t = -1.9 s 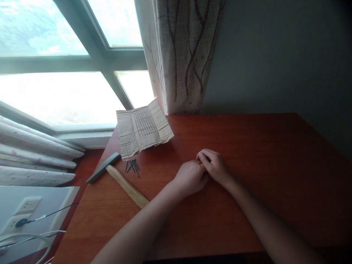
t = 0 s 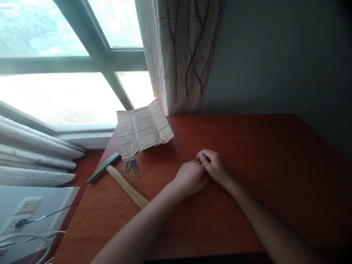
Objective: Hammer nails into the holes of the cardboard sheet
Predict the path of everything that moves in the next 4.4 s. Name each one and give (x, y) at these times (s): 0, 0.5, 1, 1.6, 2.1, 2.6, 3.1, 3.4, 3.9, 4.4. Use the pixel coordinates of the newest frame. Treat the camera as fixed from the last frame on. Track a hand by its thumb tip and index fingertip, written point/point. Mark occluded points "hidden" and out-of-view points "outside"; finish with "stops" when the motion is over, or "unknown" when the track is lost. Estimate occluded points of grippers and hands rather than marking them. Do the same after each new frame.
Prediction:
hammer with wooden handle: (121, 180) (121, 180) (121, 180) (121, 180) (121, 180) (121, 180) (121, 180) (123, 182) (94, 193) (228, 158)
left hand: (205, 174)/(208, 172) (205, 174)/(208, 172) (205, 174)/(207, 172) (205, 175)/(208, 172) (204, 175)/(207, 172) (205, 174)/(207, 173) (178, 184)/(183, 184) (112, 190)/(113, 184) (150, 259)/(161, 263) unknown
right hand: (199, 155)/(199, 163) (199, 155)/(199, 162) (199, 155)/(199, 163) (199, 154)/(199, 163) (199, 155)/(199, 163) (200, 154)/(199, 163) (180, 170)/(179, 172) (130, 209)/(140, 191) (119, 212)/(119, 202) (226, 190)/(221, 182)

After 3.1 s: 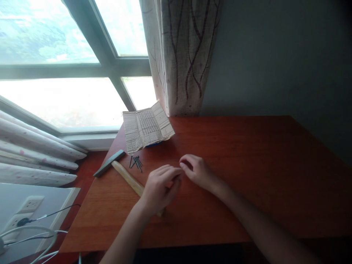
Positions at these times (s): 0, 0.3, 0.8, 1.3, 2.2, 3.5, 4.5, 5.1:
hammer with wooden handle: (126, 176) (127, 176) (101, 184) (223, 151) (241, 153) (236, 154) (239, 132) (239, 132)
left hand: (178, 176)/(182, 176) (118, 180)/(119, 176) (152, 236)/(162, 235) unknown
right hand: (180, 165)/(179, 167) (133, 199)/(143, 183) (124, 201)/(124, 193) (220, 178)/(216, 172) (243, 157)/(236, 160) (238, 161)/(240, 162) (185, 121)/(182, 125) (169, 111)/(157, 120)

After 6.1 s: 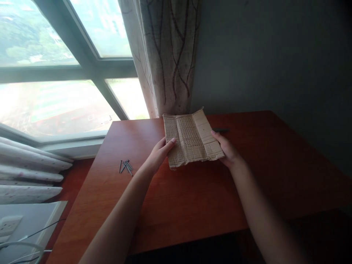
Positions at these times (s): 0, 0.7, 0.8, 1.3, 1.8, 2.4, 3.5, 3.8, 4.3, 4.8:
left hand: (177, 139)/(179, 139) (170, 139)/(169, 143) (170, 140)/(167, 147) (173, 142)/(168, 150) (164, 140)/(164, 144) (190, 169)/(198, 156) (187, 156)/(193, 146) (189, 163)/(195, 152) (188, 164)/(194, 152) (187, 166)/(194, 152)
right hand: (211, 131)/(203, 134) (213, 133)/(208, 132) (212, 133)/(209, 132) (212, 139)/(211, 129) (212, 138)/(211, 130) (207, 141)/(205, 132) (205, 133)/(202, 136) (204, 138)/(201, 139) (204, 138)/(201, 136) (204, 138)/(201, 136)

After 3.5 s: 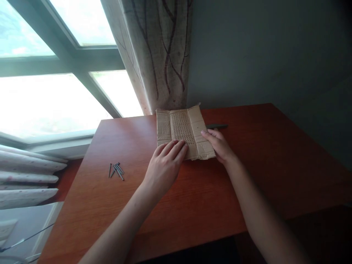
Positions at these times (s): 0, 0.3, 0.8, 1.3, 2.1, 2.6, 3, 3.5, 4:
perforated cardboard sheet: (183, 133) (184, 139) (184, 138) (184, 139) (184, 141) stops
bunch of dark nails: (117, 171) (117, 171) (117, 171) (117, 171) (117, 171) (117, 171) (117, 171) (116, 169) (121, 165)
left hand: (181, 158)/(187, 147) (183, 166)/(190, 154) (182, 168)/(189, 154) (181, 169)/(188, 154) (182, 173)/(188, 157) (190, 177)/(189, 157) (121, 162)/(120, 160) (120, 167)/(112, 171) (123, 168)/(122, 166)
right hand: (200, 132)/(197, 135) (200, 138)/(197, 138) (199, 138)/(196, 135) (200, 138)/(196, 134) (199, 141)/(196, 138) (198, 141)/(195, 137) (212, 131)/(208, 133) (214, 132)/(213, 133) (214, 134)/(212, 133)

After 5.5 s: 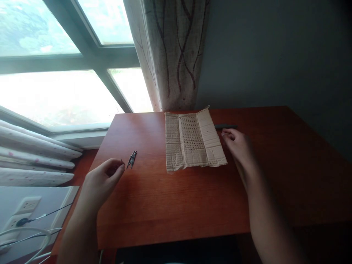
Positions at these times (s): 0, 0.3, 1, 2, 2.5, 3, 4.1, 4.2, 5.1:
bunch of dark nails: (132, 159) (132, 159) (133, 158) (135, 156) (139, 157) (138, 154) (139, 157) (143, 155) (138, 154)
left hand: (124, 167)/(122, 168) (121, 162)/(119, 163) (130, 155)/(127, 159) (133, 158)/(133, 157) (136, 161)/(139, 157) (138, 162)/(139, 159) (145, 155)/(140, 148) (147, 153)/(142, 149) (140, 153)/(141, 147)

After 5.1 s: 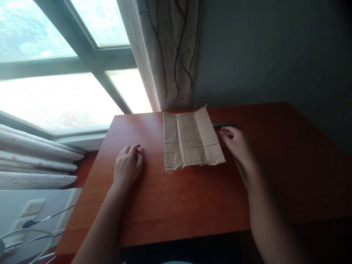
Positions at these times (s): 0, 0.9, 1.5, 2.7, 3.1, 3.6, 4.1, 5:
left hand: (140, 153)/(140, 148) (140, 161)/(141, 159) (141, 159)/(141, 154) (141, 161)/(142, 155) (140, 162)/(140, 157) (142, 161)/(142, 161) (142, 163)/(142, 165) (195, 146)/(193, 145)
right hand: (221, 132)/(219, 132) (220, 133)/(218, 132) (221, 133)/(219, 132) (221, 133)/(219, 132) (221, 133)/(219, 132) (221, 133)/(219, 131) (224, 132)/(221, 131) (227, 136)/(230, 136)

